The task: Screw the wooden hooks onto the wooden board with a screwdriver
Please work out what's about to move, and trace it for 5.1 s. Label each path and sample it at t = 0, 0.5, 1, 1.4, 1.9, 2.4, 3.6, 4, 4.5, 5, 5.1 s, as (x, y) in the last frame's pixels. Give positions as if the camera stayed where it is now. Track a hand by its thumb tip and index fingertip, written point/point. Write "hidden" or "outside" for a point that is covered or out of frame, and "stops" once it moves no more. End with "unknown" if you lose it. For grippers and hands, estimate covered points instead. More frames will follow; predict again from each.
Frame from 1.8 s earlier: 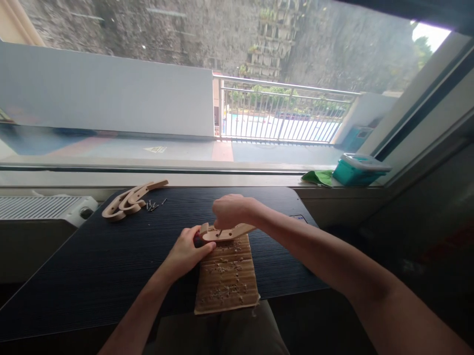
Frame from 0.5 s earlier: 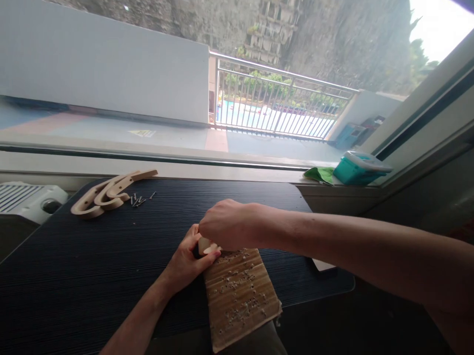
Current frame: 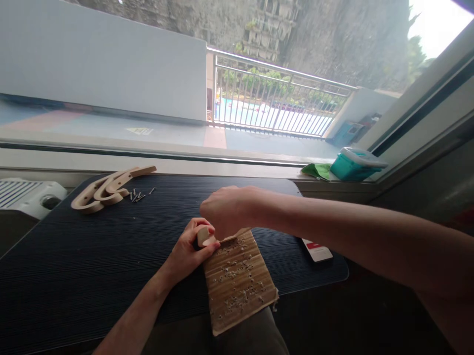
curved wooden hook: (212, 240) (211, 239) (227, 232) (227, 232) (227, 233) (219, 237) (221, 239) (222, 239) (220, 241) (208, 241) (216, 238)
black-handled screwdriver: hidden hidden (251, 207) (255, 210) (260, 202) (234, 229) (218, 228) stops
left hand: (216, 241)/(214, 235) (217, 242)/(214, 233) (216, 242)/(216, 233) (217, 243)/(218, 226) (217, 243)/(218, 228) (216, 246)/(217, 234) stops
right hand: (222, 235)/(217, 228) (220, 234)/(216, 234) (247, 211)/(242, 212) (253, 216)/(250, 216) (259, 209)/(256, 211) (246, 230)/(237, 233) (220, 228)/(219, 225) (223, 231)/(224, 234) (217, 228)/(219, 223) (211, 227)/(215, 228) (212, 218)/(219, 217)

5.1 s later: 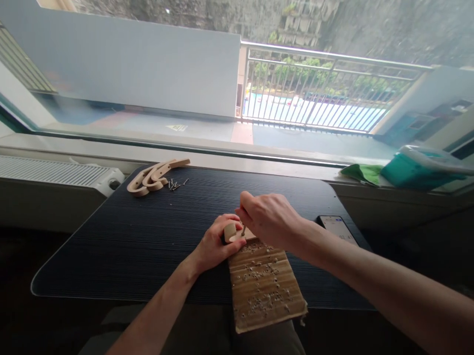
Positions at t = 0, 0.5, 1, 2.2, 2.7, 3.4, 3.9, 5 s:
right hand: (240, 213)/(247, 214) (253, 222)/(254, 225) (246, 220)/(256, 220) (241, 215)/(247, 215) (247, 220)/(253, 223) (248, 220)/(254, 223) (243, 212)/(253, 213) (256, 227)/(257, 234)

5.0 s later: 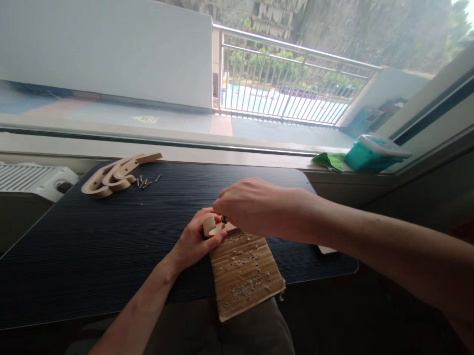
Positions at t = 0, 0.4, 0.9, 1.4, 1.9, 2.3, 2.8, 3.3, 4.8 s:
curved wooden hook: (224, 228) (227, 225) (224, 227) (233, 222) (235, 223) (236, 222) (235, 222) (229, 223) (222, 228)
black-handled screwdriver: (224, 219) (226, 214) (225, 218) (236, 212) (272, 203) (272, 199) (271, 199) (252, 220) (223, 223)
left hand: (223, 232)/(219, 224) (223, 232)/(222, 222) (223, 232)/(222, 222) (225, 232)/(223, 224) (229, 234)/(227, 219) (229, 233)/(228, 219) (229, 233)/(228, 219) (226, 233)/(224, 222) (226, 232)/(220, 226)
right hand: (234, 217)/(235, 224) (220, 211)/(231, 211) (230, 215)/(231, 220) (236, 202)/(245, 207) (270, 212)/(266, 207) (268, 208)/(267, 213) (267, 205)/(263, 207) (260, 223)/(249, 220) (227, 220)/(225, 221)

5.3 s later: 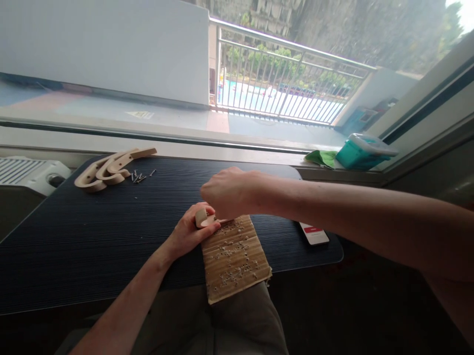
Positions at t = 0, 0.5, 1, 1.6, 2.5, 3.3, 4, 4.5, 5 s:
wooden board: (234, 254) (234, 254) (233, 255) (234, 254) (234, 254) (235, 254) (234, 253) (229, 242) (213, 191)
curved wooden hook: (211, 220) (210, 220) (209, 220) (210, 221) (217, 218) (217, 219) (215, 220) (219, 204) (203, 166)
black-handled screwdriver: (215, 215) (216, 216) (214, 215) (215, 212) (215, 206) (217, 209) (212, 208) (230, 199) hidden
left hand: (219, 224)/(214, 218) (217, 224)/(212, 218) (218, 224)/(209, 224) (218, 223)/(214, 215) (217, 223)/(213, 217) (218, 224)/(213, 216) (215, 226)/(211, 211) (217, 206)/(210, 193) (204, 170)/(199, 157)
right hand: (219, 213)/(218, 209) (219, 212)/(220, 213) (222, 214)/(219, 218) (211, 208)/(216, 206) (221, 204)/(221, 205) (222, 207)/(219, 209) (215, 208)/(217, 206) (238, 196)/(236, 201) (227, 166)/(221, 168)

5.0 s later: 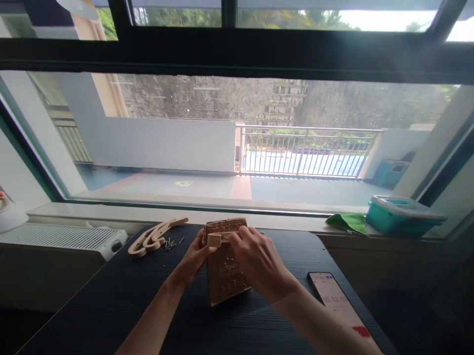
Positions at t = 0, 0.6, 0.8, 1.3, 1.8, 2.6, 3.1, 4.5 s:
wooden board: (227, 264) (231, 319) (229, 334) (212, 246) (210, 246) (238, 311) (221, 257) (212, 259)
curved wooden hook: (221, 240) (220, 271) (220, 280) (216, 230) (207, 225) (214, 281) (207, 267) (203, 271)
black-handled screwdriver: hidden hidden hidden (215, 240) (228, 242) (231, 244) (229, 278) (225, 298)
left hand: (221, 245)/(219, 231) (229, 281)/(224, 267) (226, 291)/(222, 271) (211, 237)/(202, 228) (203, 235)/(195, 228) (208, 275)/(218, 266) (202, 272)/(201, 260) (194, 282)/(192, 267)
right hand: (236, 244)/(232, 245) (228, 268)/(227, 270) (225, 275)/(226, 279) (223, 248)/(217, 241) (228, 241)/(225, 240) (227, 252)/(223, 250) (222, 284)/(220, 280) (232, 308)/(226, 296)

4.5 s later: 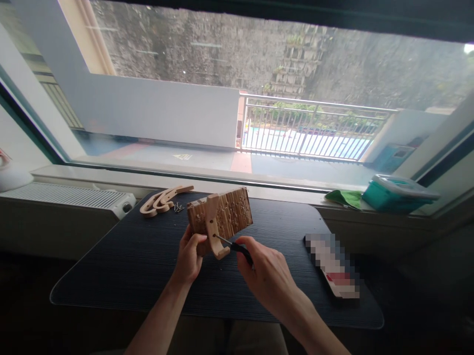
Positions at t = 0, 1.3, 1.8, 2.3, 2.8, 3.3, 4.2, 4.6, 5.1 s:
wooden board: (221, 218) (213, 210) (209, 208) (210, 209) (210, 214) (209, 210) (207, 214) stops
curved wooden hook: (214, 227) (207, 221) (204, 220) (206, 222) (204, 223) (207, 222) (203, 223) stops
black-handled screwdriver: (236, 247) (218, 237) (225, 240) (223, 242) (222, 239) (228, 236) (219, 242) (220, 242) (224, 241)
left hand: (206, 235)/(203, 223) (203, 224)/(198, 217) (199, 224)/(193, 218) (200, 226)/(193, 221) (199, 228)/(193, 224) (201, 226)/(196, 221) unknown
right hand: (243, 254)/(237, 246) (233, 251)/(221, 238) (227, 246)/(224, 233) (224, 245)/(221, 247) (229, 249)/(222, 240) (227, 237)/(223, 241) (225, 249)/(224, 251) (229, 250)/(223, 240) (227, 241)/(227, 241)

